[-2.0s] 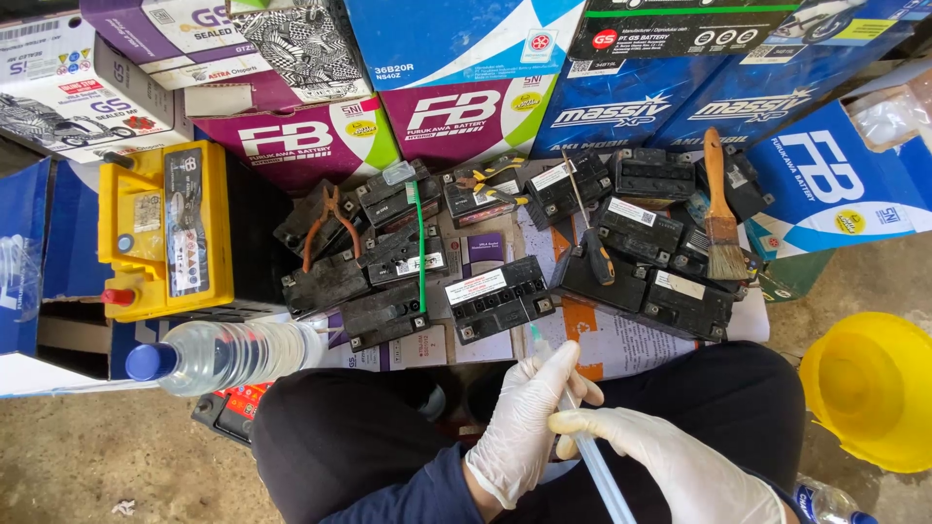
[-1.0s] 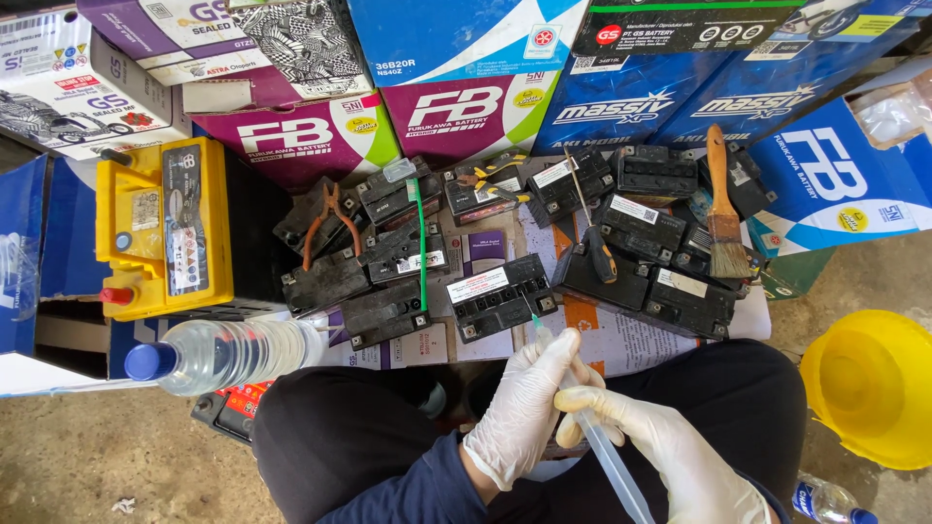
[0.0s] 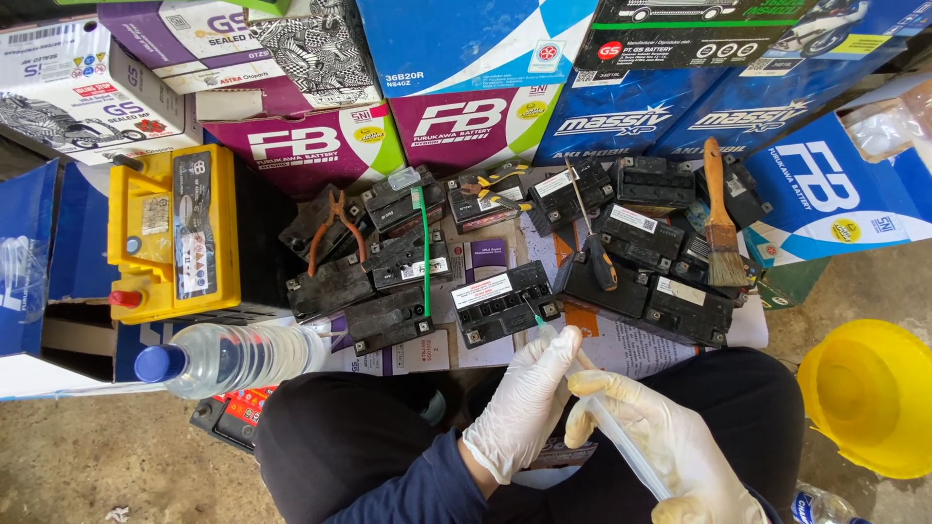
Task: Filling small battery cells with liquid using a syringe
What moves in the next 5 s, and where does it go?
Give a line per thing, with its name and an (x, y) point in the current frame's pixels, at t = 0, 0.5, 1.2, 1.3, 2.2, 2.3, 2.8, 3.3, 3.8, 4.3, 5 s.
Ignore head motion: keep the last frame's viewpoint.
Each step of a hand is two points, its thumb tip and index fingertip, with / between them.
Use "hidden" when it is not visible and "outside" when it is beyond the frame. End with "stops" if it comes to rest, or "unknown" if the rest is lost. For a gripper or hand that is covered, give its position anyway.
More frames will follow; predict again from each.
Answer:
clear plastic syringe with green needle hub: (599, 412) (605, 407) (609, 403) (609, 403) (634, 397) (633, 396) (628, 391) (623, 381) (624, 363) (621, 327) (611, 307)
left hand: (574, 330)/(587, 382) (574, 334)/(592, 382) (577, 335)/(586, 391) (578, 334)/(588, 392) (605, 331)/(606, 385) (605, 329)/(608, 386) (600, 323)/(608, 382) (597, 320)/(602, 383) (589, 308)/(612, 402) (528, 326)/(545, 339) (499, 261)/(505, 249)
right hand: outside/(573, 385) (702, 518)/(577, 387) (705, 504)/(584, 387) (710, 504)/(585, 384) (747, 506)/(612, 376) (738, 495)/(611, 373) (723, 482)/(606, 367) (697, 457)/(605, 359) (687, 402)/(612, 348) (686, 346)/(624, 321) (652, 300)/(618, 298)

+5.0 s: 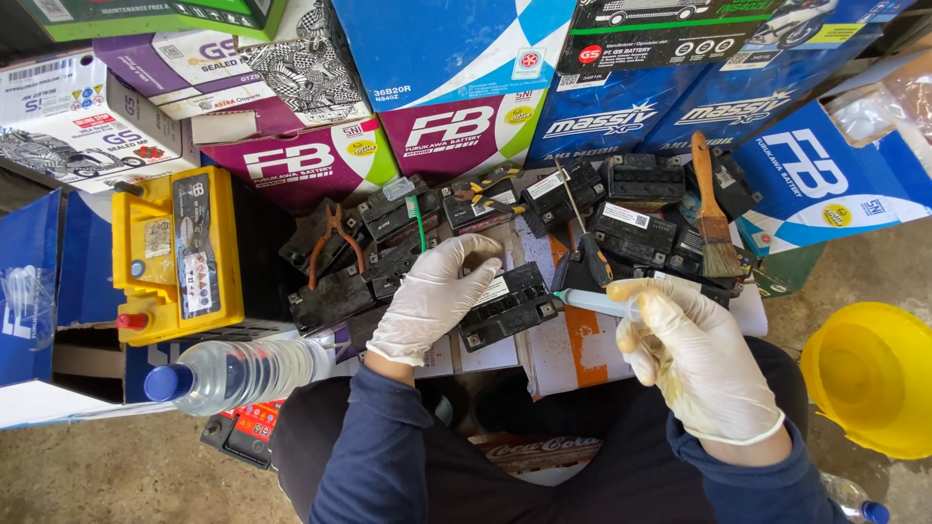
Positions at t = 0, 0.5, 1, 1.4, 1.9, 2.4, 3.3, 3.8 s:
clear plastic syringe with green needle hub: (606, 304) (606, 273) (585, 235) (555, 235) (538, 230) (536, 224) (538, 229) (536, 233)
right hand: (645, 295)/(612, 295) (643, 267)/(620, 233) (624, 189)/(596, 141) (574, 198)/(541, 182) (545, 194)/(513, 200) (532, 193)/(499, 196) (563, 190)/(516, 183) (559, 198)/(533, 185)

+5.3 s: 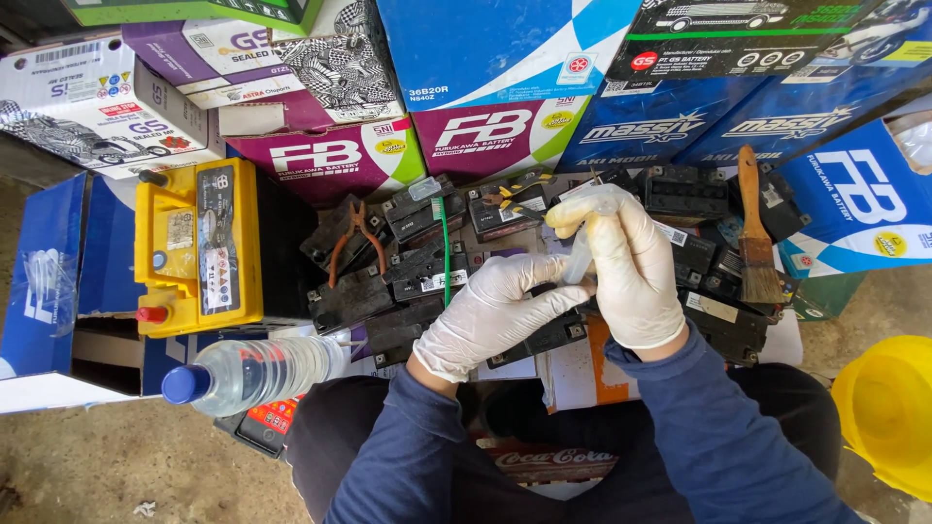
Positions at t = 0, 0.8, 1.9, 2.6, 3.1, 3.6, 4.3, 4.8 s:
clear plastic syringe with green needle hub: (581, 252) (576, 242) (583, 247) (593, 247) (594, 252) (733, 329) (632, 448) (625, 480)
left hand: (590, 295)/(596, 274) (584, 291)/(592, 272) (590, 305)/(593, 290) (589, 311)/(592, 301) (585, 320)/(590, 304) (528, 348)/(535, 308) (599, 414)/(627, 419) (585, 400)/(610, 426)
right hand: (597, 202)/(557, 209) (581, 190)/(553, 186) (600, 189)/(560, 193) (613, 185)/(572, 189) (608, 220)/(576, 185) (686, 351)/(683, 299) (623, 483)/(630, 440) outside/(601, 435)

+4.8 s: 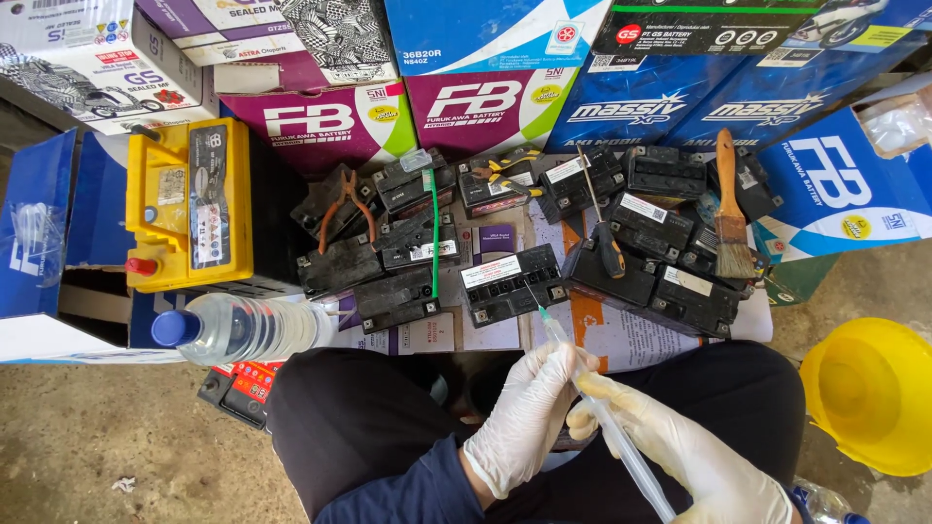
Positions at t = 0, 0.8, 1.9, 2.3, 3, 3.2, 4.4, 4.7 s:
clear plastic syringe with green needle hub: (600, 410) (603, 399) (627, 342) (634, 338) (627, 311) (624, 307) (587, 289) (651, 322)
left hand: (566, 345)/(589, 369) (564, 336)/(598, 363) (562, 315)/(589, 348) (563, 311)/(592, 349) (582, 327)/(596, 326) (590, 328)/(601, 329) (616, 339)/(619, 345) (630, 371)/(631, 368)
right hand: outside/(580, 372) (685, 510)/(580, 372) (766, 384)/(606, 319) (763, 374)/(606, 312) (743, 306)/(606, 289) (719, 293)/(605, 284) (604, 276)/(567, 279) (632, 344)/(615, 318)

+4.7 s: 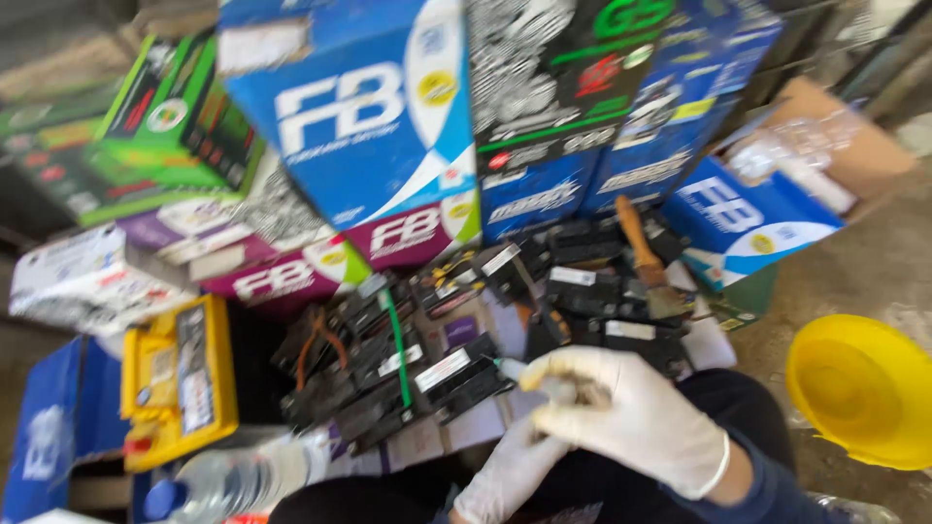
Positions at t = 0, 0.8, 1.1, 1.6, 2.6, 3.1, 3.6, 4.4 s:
clear plastic syringe with green needle hub: (553, 386) (895, 415) (874, 406) (864, 397) (863, 387) (860, 383) (852, 382) (866, 375)
left hand: (579, 431)/(582, 427) (889, 450)/(905, 424) (870, 432)/(864, 421) (865, 414)/(850, 407) (874, 378)/(848, 394) (891, 367)/(850, 392) (854, 391)/(836, 391) (897, 360)/(856, 391)
right hand: (541, 409)/(526, 389) (869, 441)/(868, 405) (855, 434)/(852, 414) (847, 423)/(845, 415) (834, 418)/(837, 407) (829, 408)/(831, 399) (833, 403)/(835, 380) (837, 394)/(840, 394)

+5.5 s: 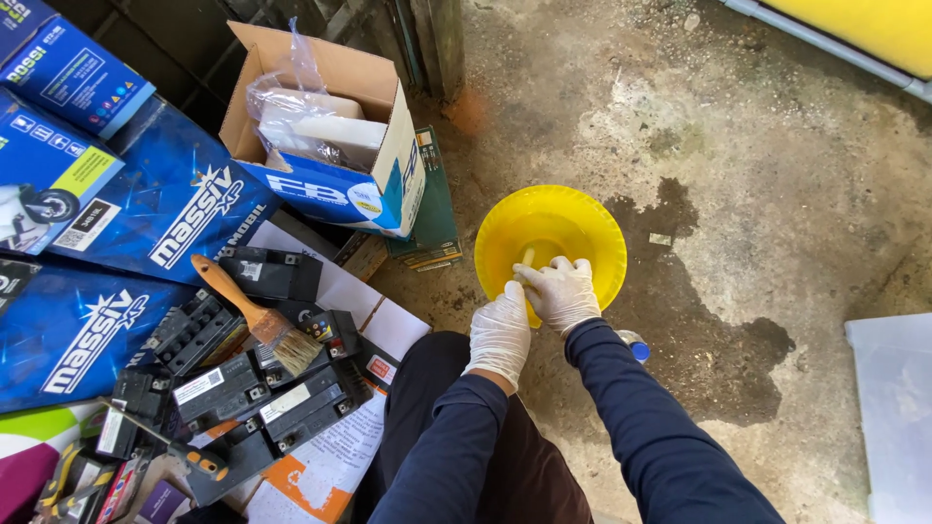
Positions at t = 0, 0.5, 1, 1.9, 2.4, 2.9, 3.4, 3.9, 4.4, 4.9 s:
clear plastic syringe with green needle hub: (523, 277) (522, 280) (522, 285) (520, 286) (520, 286) (519, 288) (522, 287) (521, 291) (365, 477) outside
left hand: (517, 275)/(518, 307) (519, 300)/(512, 321) (521, 322)/(510, 313) (518, 321)/(512, 318) (515, 318)/(512, 319) (515, 320)/(512, 321) (515, 320)/(513, 318) (519, 339)/(508, 344) (314, 499)/(332, 453) outside
right hand: (528, 289)/(521, 269) (526, 292)/(522, 274) (525, 298)/(523, 283) (525, 299)/(521, 284) (525, 299)/(522, 286) (523, 301)/(519, 287) (523, 299)/(520, 287) (524, 307)/(515, 291) (360, 483)/(344, 474) outside

